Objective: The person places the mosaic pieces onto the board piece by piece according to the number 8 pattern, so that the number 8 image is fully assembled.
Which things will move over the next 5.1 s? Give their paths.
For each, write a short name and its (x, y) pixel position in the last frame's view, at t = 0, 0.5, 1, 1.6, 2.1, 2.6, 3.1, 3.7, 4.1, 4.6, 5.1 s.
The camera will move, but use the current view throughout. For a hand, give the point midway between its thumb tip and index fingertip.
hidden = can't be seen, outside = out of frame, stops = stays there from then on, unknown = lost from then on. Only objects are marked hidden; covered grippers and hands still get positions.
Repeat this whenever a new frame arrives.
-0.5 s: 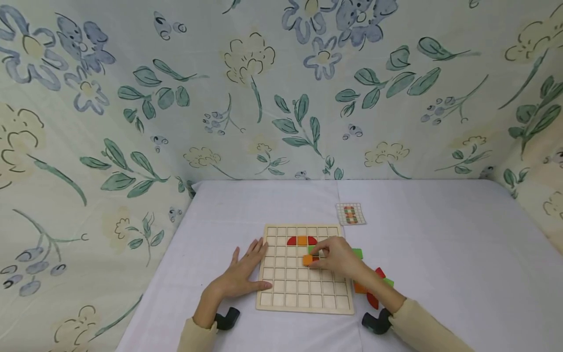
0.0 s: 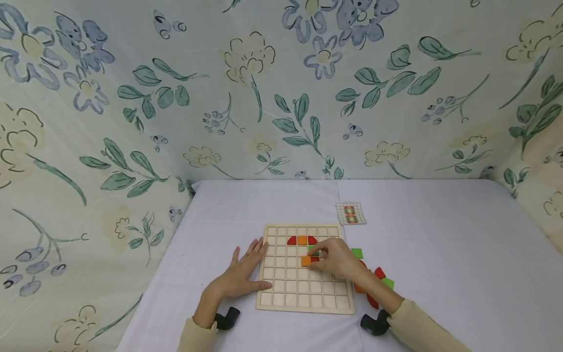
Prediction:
red quarter-circle tile: (369, 276) (369, 276) (369, 276) (369, 276) (369, 276) (369, 274) (369, 268) (370, 264) (372, 262) (361, 254) (321, 256)
right hand: (311, 264) (309, 264) (308, 265) (343, 260) (371, 265) (374, 276) (374, 271) (374, 268) (380, 267) (369, 259) (328, 259)

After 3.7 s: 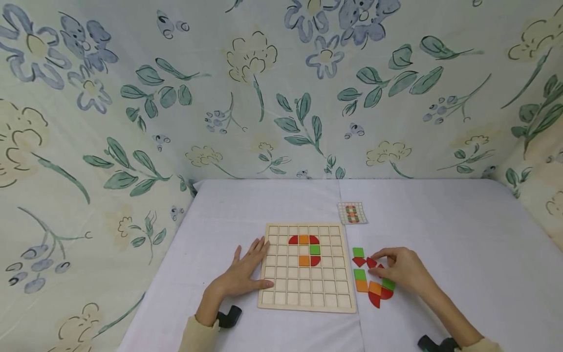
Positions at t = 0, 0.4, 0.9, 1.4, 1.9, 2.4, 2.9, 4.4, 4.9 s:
red quarter-circle tile: (371, 263) (373, 261) (362, 254) (323, 255) (306, 256) (295, 259) stops
right hand: (376, 267) (381, 267) (370, 259) (329, 259) (312, 261) (300, 264) (300, 265) (298, 263) (312, 259)

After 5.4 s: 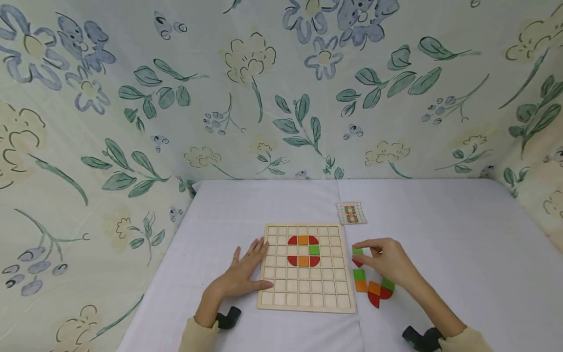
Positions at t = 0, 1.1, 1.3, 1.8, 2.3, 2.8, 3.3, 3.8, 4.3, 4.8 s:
green square tile: (357, 251) (357, 251) (357, 251) (357, 252) (362, 252) (363, 252) (363, 251) (364, 251) (335, 250) (304, 248)
right hand: (358, 255) (373, 259) (369, 257) (364, 255) (371, 255) (371, 252) (372, 253) (373, 254) (342, 252) (309, 251)

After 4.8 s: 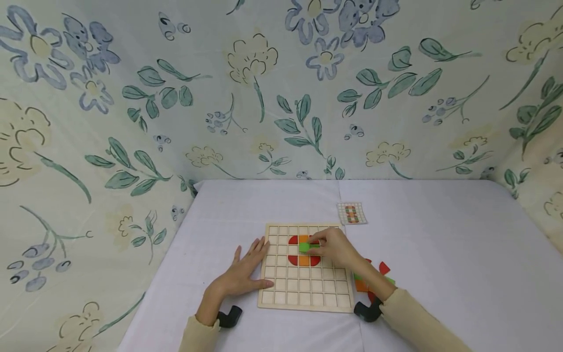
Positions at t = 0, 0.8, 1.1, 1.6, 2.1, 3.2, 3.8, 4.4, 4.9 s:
green square tile: (304, 247) (296, 250) stops
red quarter-circle tile: (384, 268) (384, 268) (384, 268) (384, 268) hidden (384, 267) (385, 261) (384, 259) (359, 258)
right hand: (310, 250) (302, 251) (302, 251) (299, 252) (330, 250) (388, 271) (390, 267) (389, 264) (362, 262)

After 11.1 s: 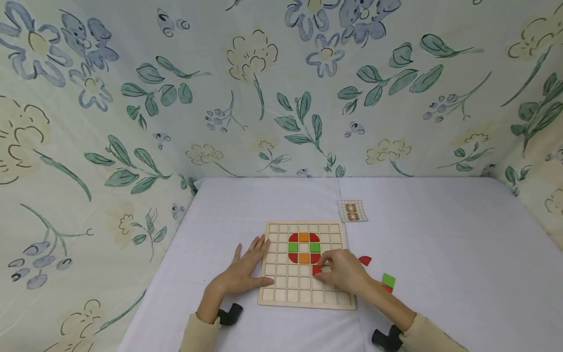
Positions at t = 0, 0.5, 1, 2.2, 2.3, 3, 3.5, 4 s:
green square tile: (388, 281) (388, 281) hidden (389, 272) (389, 272) (390, 270) (364, 269) (330, 277)
right hand: (321, 275) (320, 274) (340, 266) (397, 277) (397, 278) (399, 276) (371, 273) (337, 280)

